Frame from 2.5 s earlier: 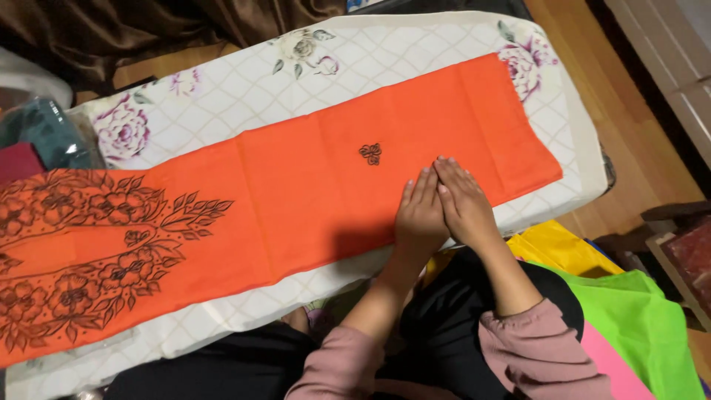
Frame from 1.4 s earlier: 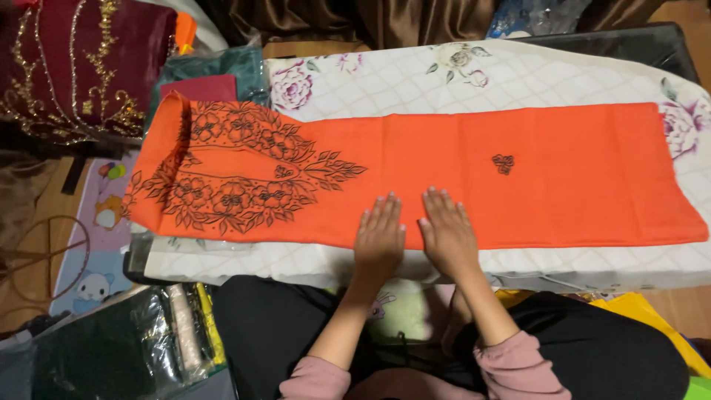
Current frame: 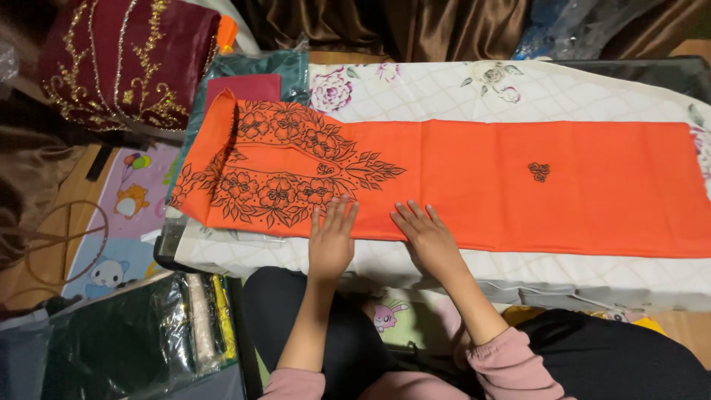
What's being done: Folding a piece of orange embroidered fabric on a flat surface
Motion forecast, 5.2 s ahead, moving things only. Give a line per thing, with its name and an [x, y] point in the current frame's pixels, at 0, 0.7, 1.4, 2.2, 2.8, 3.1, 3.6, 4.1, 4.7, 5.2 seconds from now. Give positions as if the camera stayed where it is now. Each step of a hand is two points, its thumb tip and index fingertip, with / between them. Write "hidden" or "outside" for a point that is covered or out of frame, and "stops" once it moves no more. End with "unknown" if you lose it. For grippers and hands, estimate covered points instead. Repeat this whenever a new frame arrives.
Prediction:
orange embroidered fabric: [439, 183] [485, 193] [471, 191] [462, 189] [463, 186] [463, 192] [454, 189] [458, 186] [467, 188] [477, 189]
left hand: [346, 234]/[356, 202] [417, 238]/[413, 203] [341, 230]/[332, 203] [297, 216]/[280, 195] [333, 188]/[330, 165] [322, 189]/[310, 167] [304, 190]/[302, 172] [318, 223]/[309, 206] [295, 225]/[290, 216] [309, 215]/[304, 189]
right hand: [410, 239]/[393, 213] [428, 220]/[423, 189] [384, 220]/[387, 195] [338, 230]/[336, 204] [339, 192]/[346, 168] [354, 190]/[370, 172] [333, 185]/[338, 163] [321, 190]/[330, 160] [314, 209]/[314, 188] [325, 212]/[319, 192]

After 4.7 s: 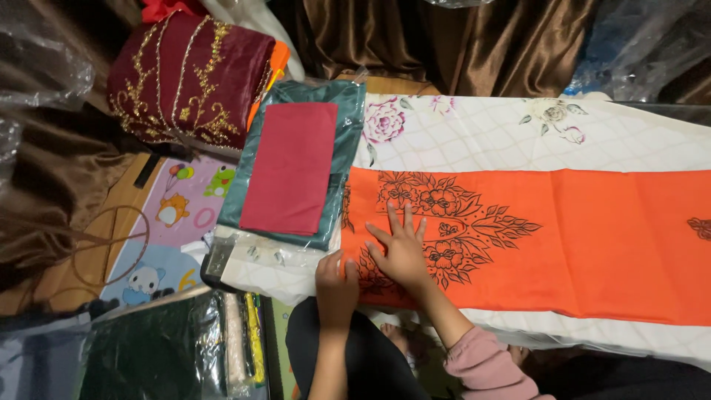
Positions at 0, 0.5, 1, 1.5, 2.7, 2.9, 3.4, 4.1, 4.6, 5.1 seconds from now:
orange embroidered fabric: [539, 241] [553, 245] [590, 249] [591, 249] [592, 246] [591, 239] [571, 235] [576, 238] stops
left hand: [350, 263]/[344, 253] [365, 254]/[360, 227] [427, 281]/[413, 244] [435, 301]/[451, 275] [464, 279]/[433, 235] [460, 275]/[453, 236] [465, 276]/[446, 238] [484, 327]/[490, 306] [465, 278]/[464, 276] [446, 262]/[455, 248]
right hand: [368, 247]/[369, 225] [383, 253]/[376, 231] [411, 249]/[430, 208] [445, 226]/[438, 222] [443, 222]/[445, 197] [411, 266]/[389, 256] [407, 232]/[391, 219] [418, 181]/[411, 163] [411, 217]/[407, 195] [436, 236]/[444, 208]

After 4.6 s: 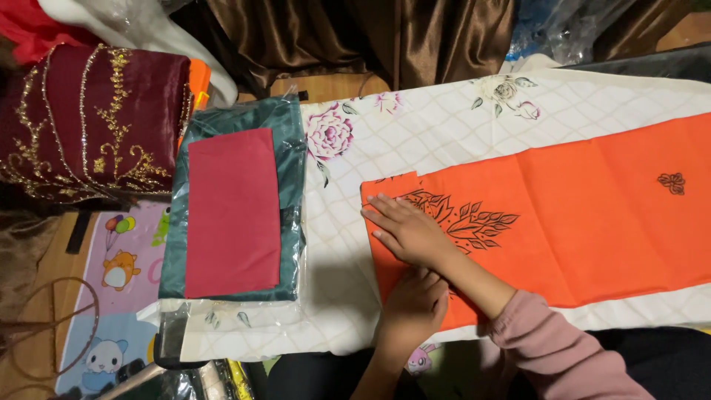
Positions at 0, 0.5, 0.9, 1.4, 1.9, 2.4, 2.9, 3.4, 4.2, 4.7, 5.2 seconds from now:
orange embroidered fabric: [550, 224] [554, 223] [566, 227] [603, 218] [622, 214] [650, 216] [647, 218] [654, 220] [606, 227] [596, 223] [604, 224]
left hand: [446, 292]/[445, 291] [423, 281]/[429, 264] [387, 268]/[388, 248] [436, 294]/[443, 260] [475, 319]/[483, 279] [500, 313]/[504, 287] [486, 242]/[500, 220] [472, 191]/[474, 160] [425, 260]/[417, 243] [427, 255]/[391, 229] [440, 273]/[427, 237]
right hand: [376, 232]/[367, 208] [407, 248]/[409, 214] [414, 255]/[415, 223] [437, 251]/[432, 240] [510, 221]/[503, 204] [503, 222]/[514, 192] [490, 259]/[492, 227] [492, 261]/[496, 226] [453, 262]/[469, 240] [458, 253]/[465, 245] [475, 247]/[489, 222]

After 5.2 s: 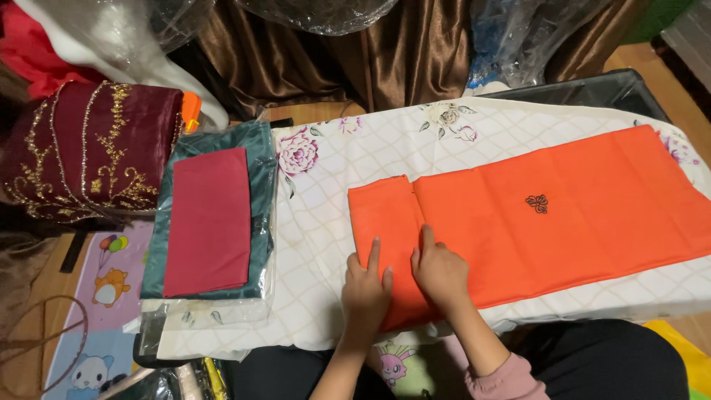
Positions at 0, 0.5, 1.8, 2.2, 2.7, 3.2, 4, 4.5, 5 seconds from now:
orange embroidered fabric: [522, 224] [523, 227] [512, 225] [520, 228] [527, 230] [532, 231] [560, 228] [577, 225] [579, 222]
left hand: [388, 274]/[375, 241] [390, 274]/[379, 240] [400, 273]/[396, 239] [374, 230]/[376, 205] [395, 217]/[405, 195] [387, 271]/[363, 238] [441, 264]/[398, 228] [499, 289]/[481, 252] [490, 293]/[478, 247]
right hand: [420, 250]/[432, 227] [401, 272]/[424, 240] [399, 255]/[412, 227] [397, 264]/[409, 230] [399, 264]/[411, 231] [410, 259]/[420, 229] [446, 223]/[431, 218] [492, 232]/[506, 206] [479, 237]/[493, 207]

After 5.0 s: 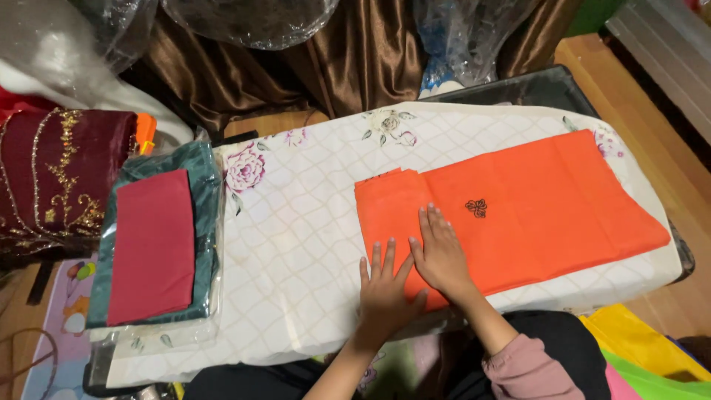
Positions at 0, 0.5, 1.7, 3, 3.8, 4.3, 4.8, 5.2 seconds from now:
orange embroidered fabric: [500, 220] [499, 222] [500, 222] [489, 230] [354, 249] [353, 245] stops
left hand: [425, 295]/[411, 251] [404, 261]/[418, 239] [417, 228]/[432, 213] [390, 254]/[385, 253] [230, 279]/[218, 261] [279, 245]/[287, 225] [291, 271]/[301, 254] [289, 256]/[296, 233]
right hand: [413, 241]/[426, 210] [413, 256]/[423, 226] [407, 260]/[425, 229] [404, 259]/[418, 226] [296, 305]/[299, 259] [292, 318]/[291, 275] [295, 328]/[294, 285] [269, 305]/[278, 261]

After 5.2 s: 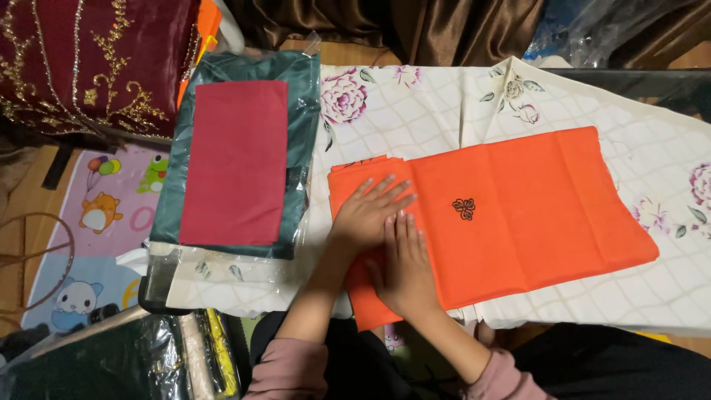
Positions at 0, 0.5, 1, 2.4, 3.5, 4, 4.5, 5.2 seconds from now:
orange embroidered fabric: [483, 222] [479, 228] [486, 225] [491, 224] [526, 226] [520, 233] [517, 229] [518, 227]
left hand: [398, 216]/[410, 193] [378, 194]/[376, 168] [394, 206]/[406, 181] [372, 216]/[363, 209] [448, 269]/[458, 248] [462, 286]/[472, 275] [467, 287]/[485, 275] [443, 248]/[454, 247]
right hand: [369, 264]/[392, 220] [410, 295]/[415, 285] [391, 271]/[414, 234] [409, 254]/[406, 221] [506, 219]/[503, 212] [479, 220]/[479, 195] [425, 219]/[404, 201] [449, 213]/[473, 181]

